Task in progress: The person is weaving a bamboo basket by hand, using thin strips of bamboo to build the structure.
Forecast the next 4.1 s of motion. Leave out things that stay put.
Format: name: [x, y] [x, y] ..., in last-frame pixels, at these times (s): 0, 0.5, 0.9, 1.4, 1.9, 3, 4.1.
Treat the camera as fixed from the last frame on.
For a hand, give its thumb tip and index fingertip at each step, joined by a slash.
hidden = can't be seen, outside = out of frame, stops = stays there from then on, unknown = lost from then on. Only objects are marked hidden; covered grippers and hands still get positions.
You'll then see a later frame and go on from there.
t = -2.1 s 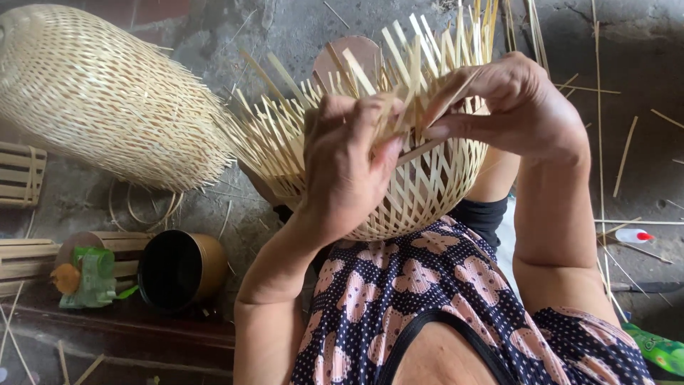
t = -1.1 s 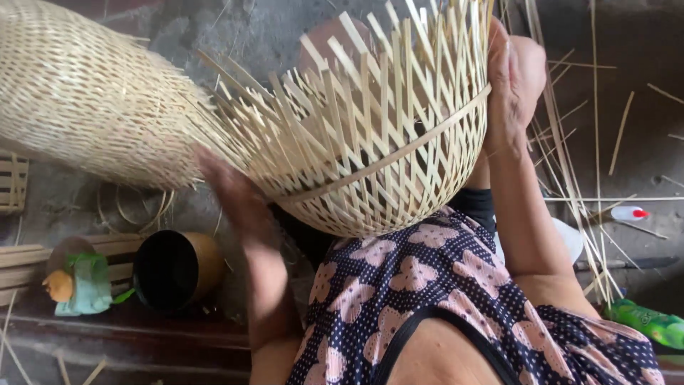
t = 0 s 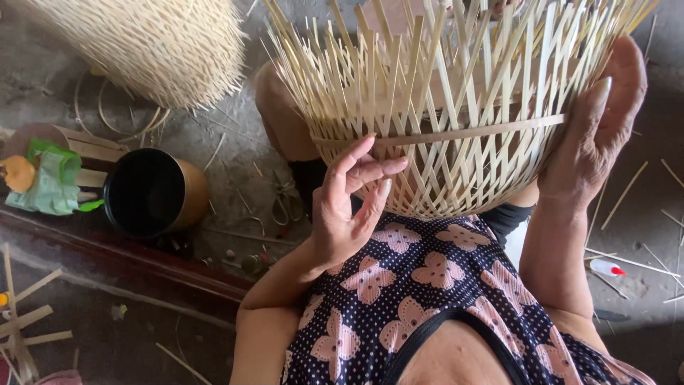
unfinished bowl-shaped bamboo basket: [436, 115] [442, 116] [447, 121] [451, 121] [434, 123] [438, 115] [446, 127]
left hand: [388, 179]/[366, 137] [397, 189]/[384, 146] [412, 128]/[408, 91] [415, 181]/[405, 172] [403, 174]/[393, 183] [404, 195]/[394, 200] [446, 115]/[426, 56]
right hand: [602, 92]/[621, 49] [602, 94]/[628, 48] [560, 114]/[563, 102] [449, 174]/[449, 157] [435, 166]/[439, 147] [472, 128]/[487, 120] [479, 129]/[481, 114]

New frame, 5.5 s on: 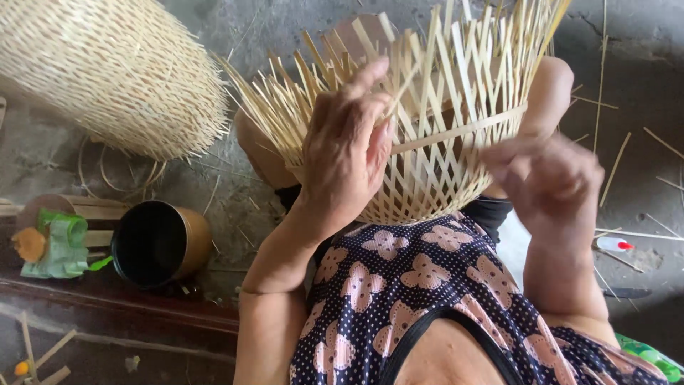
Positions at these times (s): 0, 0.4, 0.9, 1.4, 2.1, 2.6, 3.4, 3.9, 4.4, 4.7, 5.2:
unfinished bowl-shaped bamboo basket: [401, 128] [413, 129] [413, 133] [410, 136] [408, 136] [407, 130] [397, 138] [388, 150] [380, 146] [374, 149] [381, 151]
left hand: [391, 116]/[382, 110] [409, 116]/[380, 71] [402, 126]/[387, 70] [400, 121]/[374, 59] [422, 123]/[411, 82] [387, 155]/[333, 124] [349, 186]/[288, 123] [306, 205]/[264, 164] [290, 164]/[231, 141] [334, 159]/[309, 140] [374, 146]/[343, 109]
right hand: [491, 173]/[516, 139] [432, 119]/[437, 96] [430, 121]/[432, 108] [453, 135]/[456, 124] [455, 114]/[460, 111] [520, 129]/[549, 64] [521, 131]/[544, 47] [502, 170]/[539, 96] [486, 167]/[565, 68] [470, 142]/[478, 122] [388, 161]/[403, 139]

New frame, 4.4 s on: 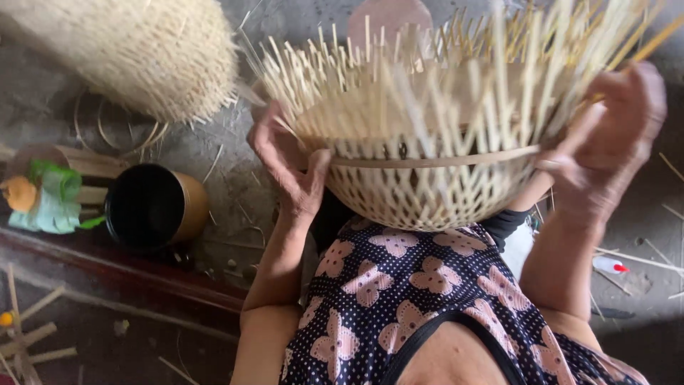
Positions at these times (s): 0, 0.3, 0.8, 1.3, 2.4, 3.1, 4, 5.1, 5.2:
left hand: [321, 142]/[262, 110] [371, 142]/[351, 118] [415, 133]/[393, 88] [434, 136]/[419, 114] [442, 129]/[434, 97] [440, 128]/[445, 110] [453, 125]/[449, 83] [448, 125]/[434, 81] [448, 125]/[434, 80]
right hand: [533, 168]/[638, 71] [520, 140]/[533, 120] [429, 151]/[449, 128] [463, 144]/[466, 134] [456, 135]/[476, 125] [463, 132]/[469, 116] [572, 213]/[579, 171] [468, 201]/[483, 205] [469, 199]/[482, 204]

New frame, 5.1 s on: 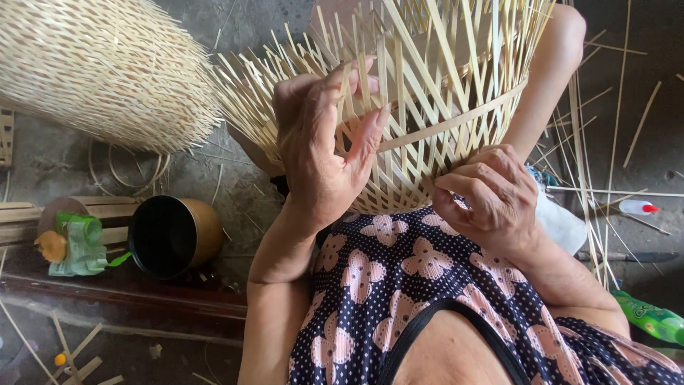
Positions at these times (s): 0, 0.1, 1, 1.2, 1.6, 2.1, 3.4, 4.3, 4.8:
unfinished bowl-shaped bamboo basket: [390, 118] [390, 117] [388, 118] [387, 120] [381, 123] [385, 124] [375, 128] stops
left hand: [386, 109]/[355, 70] [387, 109]/[354, 69] [378, 110]/[332, 59] [366, 104]/[300, 57] [366, 333]/[397, 352] [256, 377]/[320, 341] [346, 133]/[311, 110] [352, 123]/[317, 88] [362, 140]/[327, 133]
right hand: [432, 180]/[443, 182] [433, 178]/[443, 181] [428, 172]/[438, 180] [447, 178]/[458, 182] [549, 86]/[551, 92] [545, 76]/[555, 46] [383, 123]/[400, 83] [365, 136]/[369, 109] [396, 118]/[404, 110]

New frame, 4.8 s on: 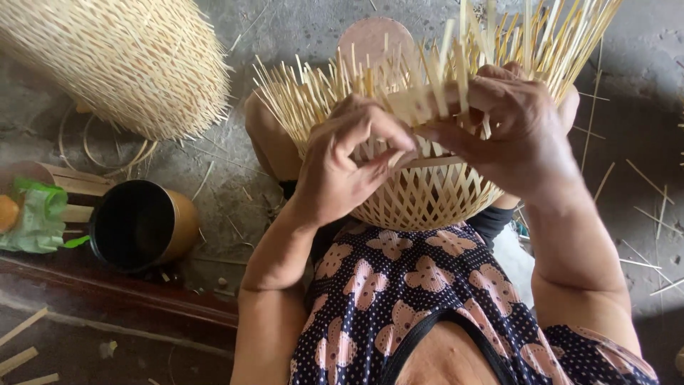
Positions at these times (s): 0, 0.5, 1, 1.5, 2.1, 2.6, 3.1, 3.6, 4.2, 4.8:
unfinished bowl-shaped bamboo basket: [415, 137] [423, 136] [434, 133] [432, 136] [440, 135] [441, 136] [443, 137] [444, 139] [444, 139] [448, 135]
left hand: [415, 142]/[399, 124] [429, 133]/[424, 123] [459, 122]/[451, 73] [449, 130]/[445, 124] [458, 132]/[472, 129] [464, 131]/[473, 106] [463, 133]/[489, 116] [466, 129]/[475, 101] [472, 135]/[469, 65] [483, 116]/[489, 115]
right hand: [439, 132]/[447, 126] [458, 124]/[462, 112] [509, 130]/[514, 102] [472, 124]/[477, 85] [497, 109]/[506, 86] [492, 134]/[500, 119] [497, 128]/[509, 108] [529, 137]/[538, 130] [482, 135]/[495, 132] [490, 132]/[508, 121]

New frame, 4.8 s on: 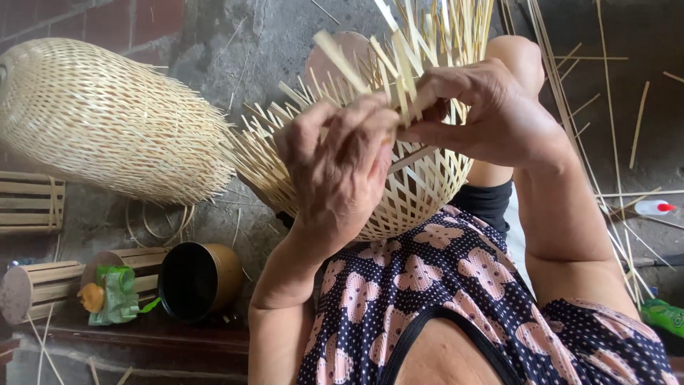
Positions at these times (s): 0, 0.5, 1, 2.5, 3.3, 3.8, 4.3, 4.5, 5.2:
unfinished bowl-shaped bamboo basket: [366, 148] [372, 146] [371, 147] [356, 143] [360, 153] [349, 159] [349, 161] [349, 163] [344, 163]
left hand: [391, 119]/[386, 122] [406, 120]/[383, 83] [404, 125]/[389, 88] [254, 189]/[227, 158] [307, 208]/[247, 162] [300, 179]/[269, 165] [341, 150]/[308, 131] [341, 158]/[315, 154] [367, 140]/[333, 109]
right hand: [407, 131]/[419, 115] [418, 120]/[423, 109] [438, 120]/[443, 106] [482, 124]/[513, 16] [474, 127]/[489, 36] [436, 108]/[445, 69] [353, 156]/[366, 128] [353, 160]/[364, 131] [385, 140]/[380, 123]

